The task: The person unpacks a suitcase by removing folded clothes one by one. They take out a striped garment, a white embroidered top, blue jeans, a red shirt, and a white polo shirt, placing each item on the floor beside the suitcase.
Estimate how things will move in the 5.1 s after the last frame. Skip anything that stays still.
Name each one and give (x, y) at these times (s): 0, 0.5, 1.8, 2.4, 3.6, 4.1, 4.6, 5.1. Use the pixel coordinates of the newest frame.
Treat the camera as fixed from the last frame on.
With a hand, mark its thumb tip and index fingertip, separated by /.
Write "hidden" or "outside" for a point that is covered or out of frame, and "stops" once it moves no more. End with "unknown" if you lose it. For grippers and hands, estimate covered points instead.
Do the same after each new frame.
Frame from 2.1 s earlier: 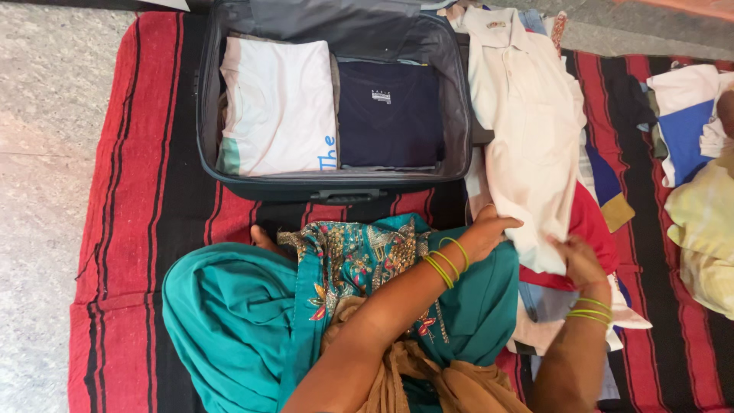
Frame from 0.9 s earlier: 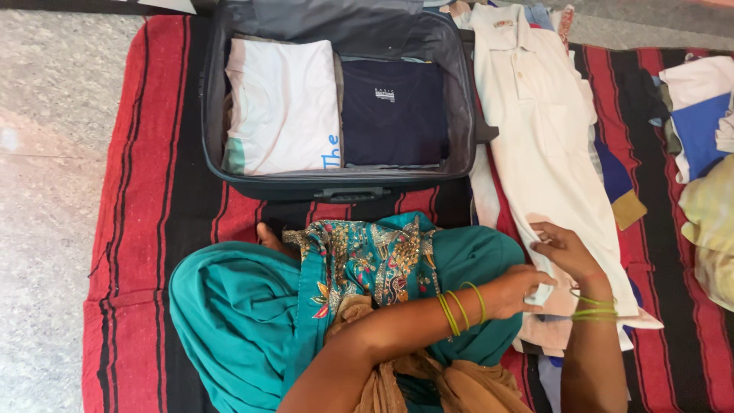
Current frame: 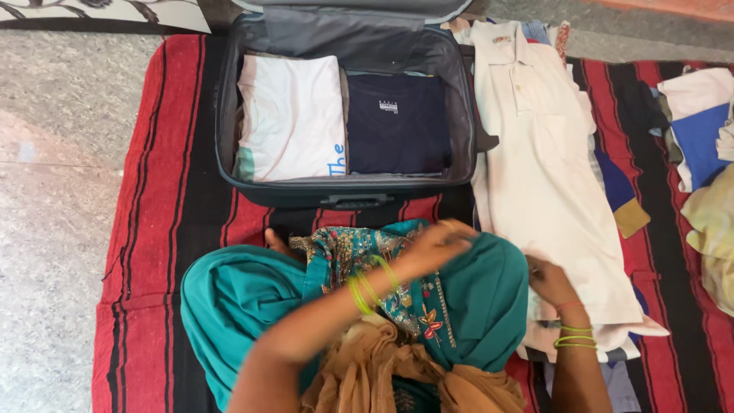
white T-shirt with blue lettering: (292, 118) (292, 118) (292, 118) (292, 118) (310, 108) stops
left hand: (469, 246)/(477, 234) (385, 171)/(389, 161) (351, 174)/(339, 176) (349, 167)/(343, 169) (326, 162)/(283, 119) (311, 155)/(292, 146) (291, 146)/(286, 136) (293, 131)/(292, 133)
right hand: (526, 269)/(523, 261) (518, 97)/(518, 96) (376, 159)/(380, 163) (373, 157)/(381, 160) (370, 107)/(374, 95) (361, 110)/(361, 100) (363, 140)/(368, 124) (303, 152)/(303, 130)

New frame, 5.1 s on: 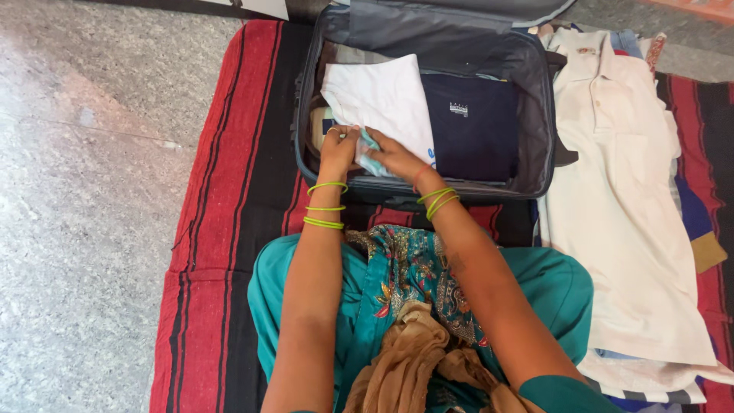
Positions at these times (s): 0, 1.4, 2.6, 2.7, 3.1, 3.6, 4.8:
white T-shirt with blue lettering: (381, 111) (385, 113) (409, 96) (407, 106) (411, 130) (398, 127) (413, 147)
left hand: (355, 130)/(353, 132) (354, 119)/(358, 105) (328, 94)/(335, 73) (322, 98)/(329, 79) (328, 108)/(337, 100) (312, 104)/(325, 98) (345, 126)/(367, 121)
right hand: (363, 151)/(363, 129) (417, 135)/(413, 126) (510, 117)/(516, 87) (488, 138)/(485, 110) (458, 162)/(448, 147) (440, 177)/(438, 170) (391, 155)/(375, 130)

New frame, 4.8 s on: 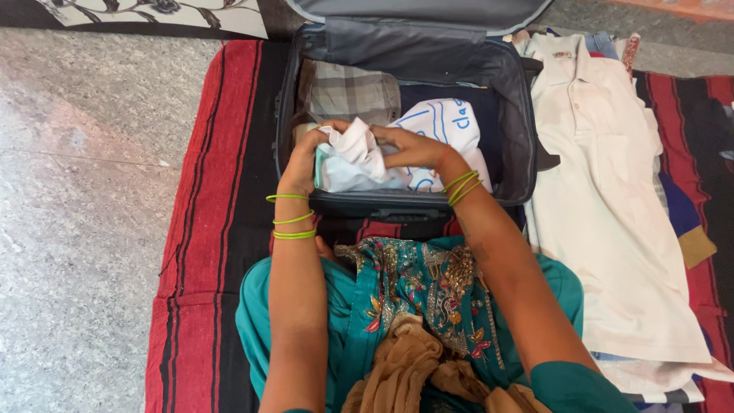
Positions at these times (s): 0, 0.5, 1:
left hand: (328, 137)/(350, 131) (357, 135)/(346, 104) (338, 123)/(336, 117)
right hand: (376, 163)/(359, 140) (383, 129)/(376, 114) (453, 114)/(453, 102)

